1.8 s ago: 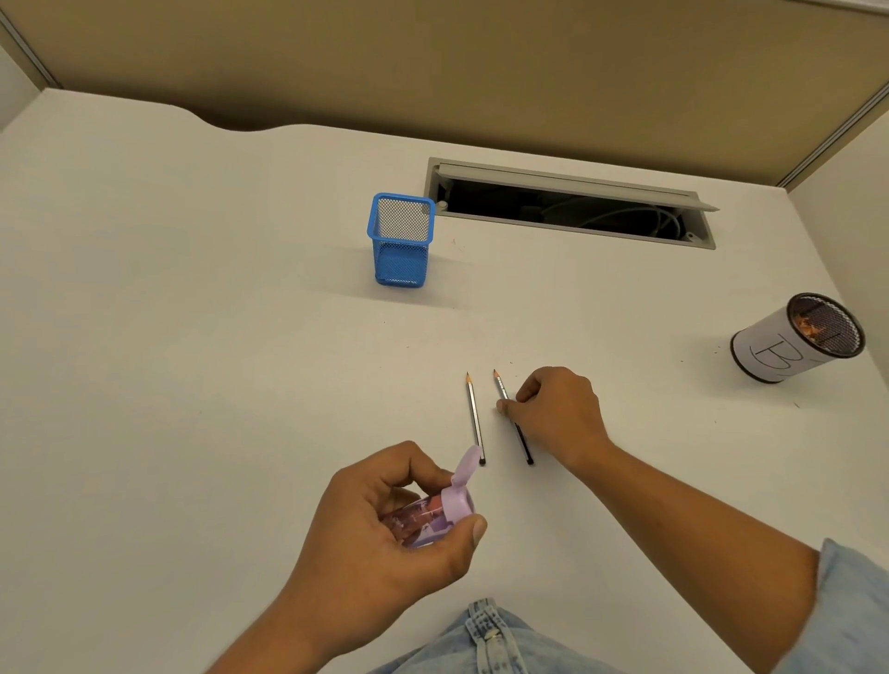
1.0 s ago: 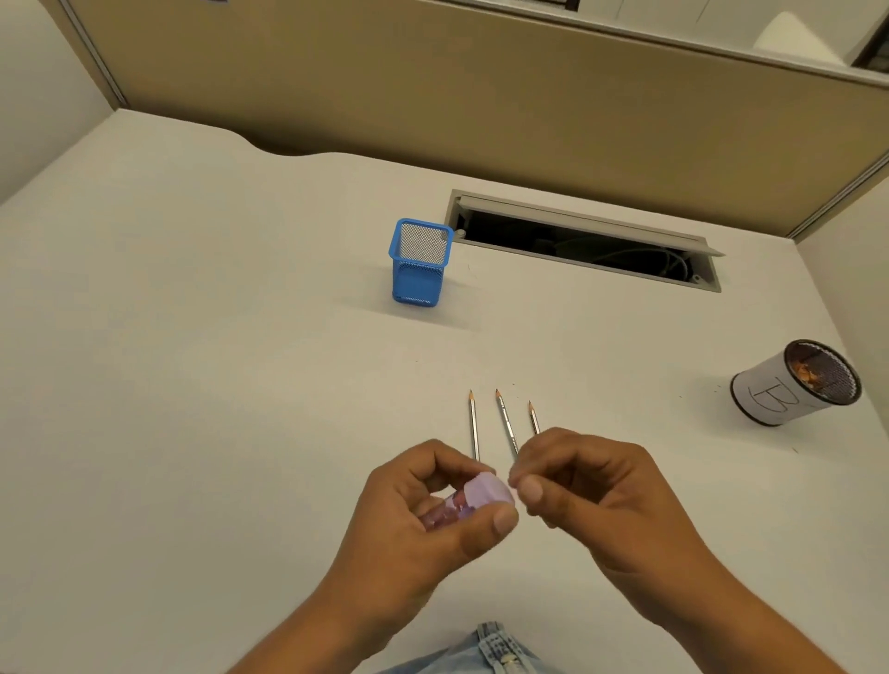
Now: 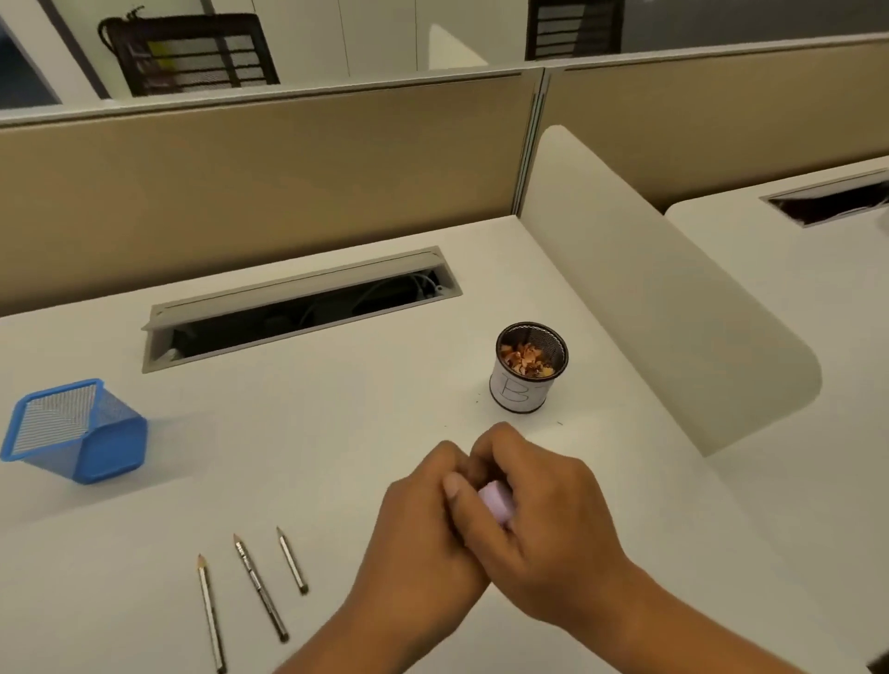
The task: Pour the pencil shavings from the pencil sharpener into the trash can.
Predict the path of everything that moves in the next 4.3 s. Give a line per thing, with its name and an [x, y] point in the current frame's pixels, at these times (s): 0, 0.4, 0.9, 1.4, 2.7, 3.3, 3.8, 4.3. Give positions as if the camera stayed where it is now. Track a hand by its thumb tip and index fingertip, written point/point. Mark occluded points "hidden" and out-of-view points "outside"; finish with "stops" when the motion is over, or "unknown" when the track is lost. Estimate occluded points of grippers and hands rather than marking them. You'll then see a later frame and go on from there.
purple pencil sharpener: [490, 509] [533, 379] [526, 347] [536, 339] [515, 345] [517, 337] [527, 331] hidden
lilac sharpener cap: [497, 500] hidden hidden hidden [553, 332] [554, 331] [557, 323] [560, 325]
left hand: [515, 493]/[479, 503] [554, 389]/[548, 362] [512, 336]/[522, 343] [531, 349]/[534, 353] [519, 351]/[529, 329] [528, 342]/[533, 325] [543, 324]/[538, 318] [551, 320]/[548, 328]
right hand: [444, 479]/[472, 488] [534, 318]/[547, 342] [539, 294]/[547, 318] [549, 298]/[560, 321] [549, 329]/[540, 319] [548, 331]/[540, 320] [548, 323]/[541, 312] [552, 323]/[546, 313]

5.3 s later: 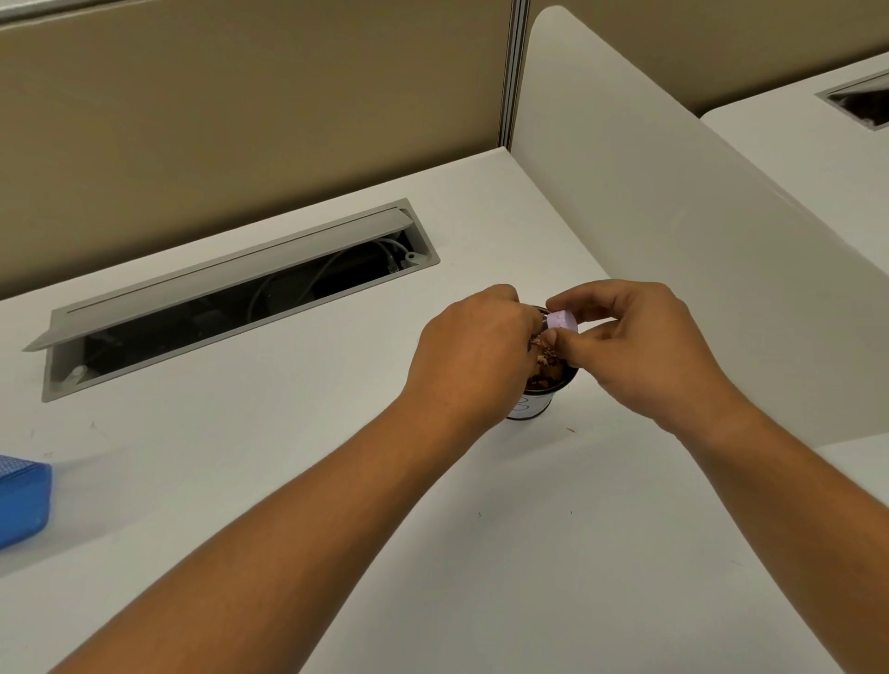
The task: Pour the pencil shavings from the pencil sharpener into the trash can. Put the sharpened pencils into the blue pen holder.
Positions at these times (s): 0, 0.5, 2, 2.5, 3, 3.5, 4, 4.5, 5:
purple pencil sharpener: hidden [508, 340] hidden hidden outside outside outside stops
lilac sharpener cap: [561, 322] [562, 325] hidden outside outside outside outside stops
left hand: [547, 322]/[538, 326] [527, 339]/[523, 321] unknown

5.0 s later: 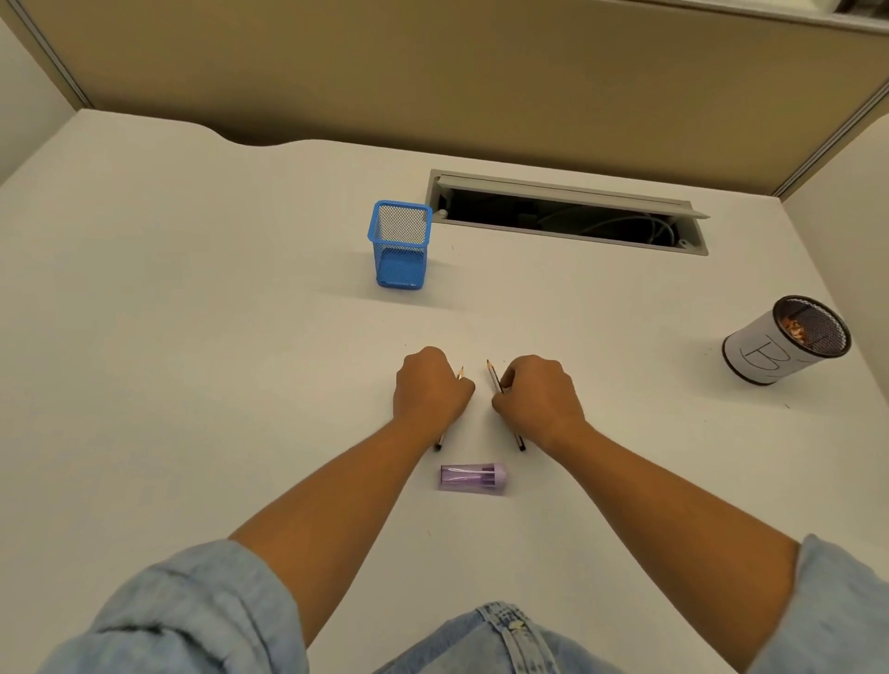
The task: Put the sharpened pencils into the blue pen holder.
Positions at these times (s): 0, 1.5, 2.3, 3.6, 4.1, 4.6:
short silver and black pencil: [528, 399] [528, 399] [529, 402] [396, 232] hidden hidden
left hand: [464, 381]/[450, 391] [396, 253]/[390, 235] [409, 385]/[399, 356] [410, 387]/[401, 356] [408, 388]/[400, 357] [399, 385]/[396, 357]
right hand: [507, 395]/[508, 394] [422, 246]/[418, 230] [526, 390]/[534, 386] [399, 226]/[410, 226] [451, 267]/[453, 265] [490, 485]/[479, 455]

